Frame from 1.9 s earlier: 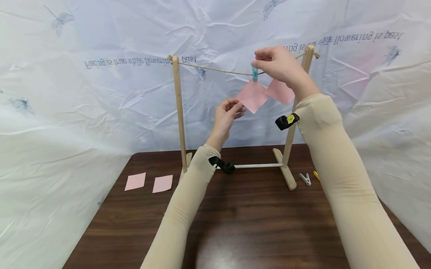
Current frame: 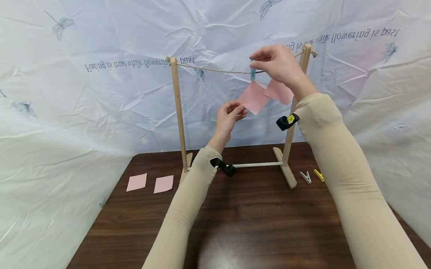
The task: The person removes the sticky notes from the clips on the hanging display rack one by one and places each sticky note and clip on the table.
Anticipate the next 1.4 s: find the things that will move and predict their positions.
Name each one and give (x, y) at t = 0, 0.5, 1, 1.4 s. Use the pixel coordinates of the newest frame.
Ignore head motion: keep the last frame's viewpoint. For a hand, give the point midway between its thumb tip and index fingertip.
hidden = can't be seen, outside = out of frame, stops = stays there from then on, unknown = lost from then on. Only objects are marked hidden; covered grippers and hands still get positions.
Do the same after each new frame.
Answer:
pink sticky note: (254, 99) (253, 100) (251, 101) (239, 103)
blue clothespin: (253, 72) (254, 60) (253, 58) (269, 56)
left hand: (245, 104) (244, 106) (241, 107) (227, 107)
right hand: (251, 59) (253, 50) (254, 47) (272, 44)

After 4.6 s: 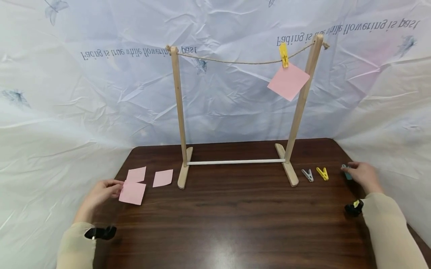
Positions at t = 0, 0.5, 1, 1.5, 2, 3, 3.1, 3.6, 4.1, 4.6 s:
pink sticky note: (133, 193) (128, 200) stops
blue clothespin: (347, 173) (343, 172) (338, 170) (338, 170) (338, 170) (343, 173) stops
left hand: (121, 187) (117, 195) (117, 197) (117, 197) (117, 195) (136, 177) (137, 176) (149, 164) (161, 153) (174, 140)
right hand: (352, 166) (347, 166) (345, 167) (344, 168) (344, 168) (342, 153) (341, 151) (336, 140) (335, 127) (338, 113)

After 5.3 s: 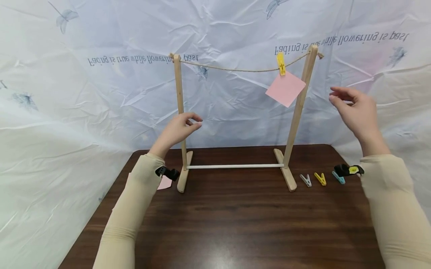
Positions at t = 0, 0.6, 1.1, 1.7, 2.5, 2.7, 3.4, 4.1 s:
pink sticky note: (286, 89) (286, 89) (286, 89) (285, 89) (276, 92) (274, 92) (272, 92) (269, 92)
yellow clothespin: (281, 64) (281, 64) (281, 64) (281, 64) (283, 67) (283, 67) (284, 67) (288, 56)
left hand: (203, 123) (225, 102) (254, 91) (279, 93) (268, 92) (266, 91) (264, 90) (261, 92)
right hand: (335, 91) (328, 62) (318, 41) (291, 43) (285, 54) (287, 53) (288, 57) (296, 50)

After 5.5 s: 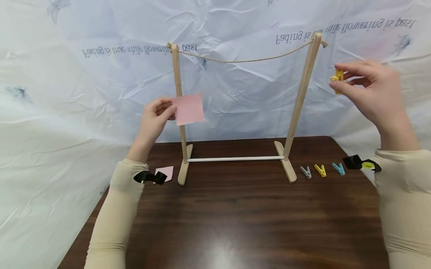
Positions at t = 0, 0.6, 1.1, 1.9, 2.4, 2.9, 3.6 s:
pink sticky note: (189, 109) (163, 151) (160, 184) (160, 196) stops
yellow clothespin: (338, 80) (348, 126) (331, 162) (317, 187) stops
left hand: (176, 105) (152, 145) (149, 178) (150, 193) stops
right hand: (338, 74) (349, 118) (329, 154) (316, 181) stops

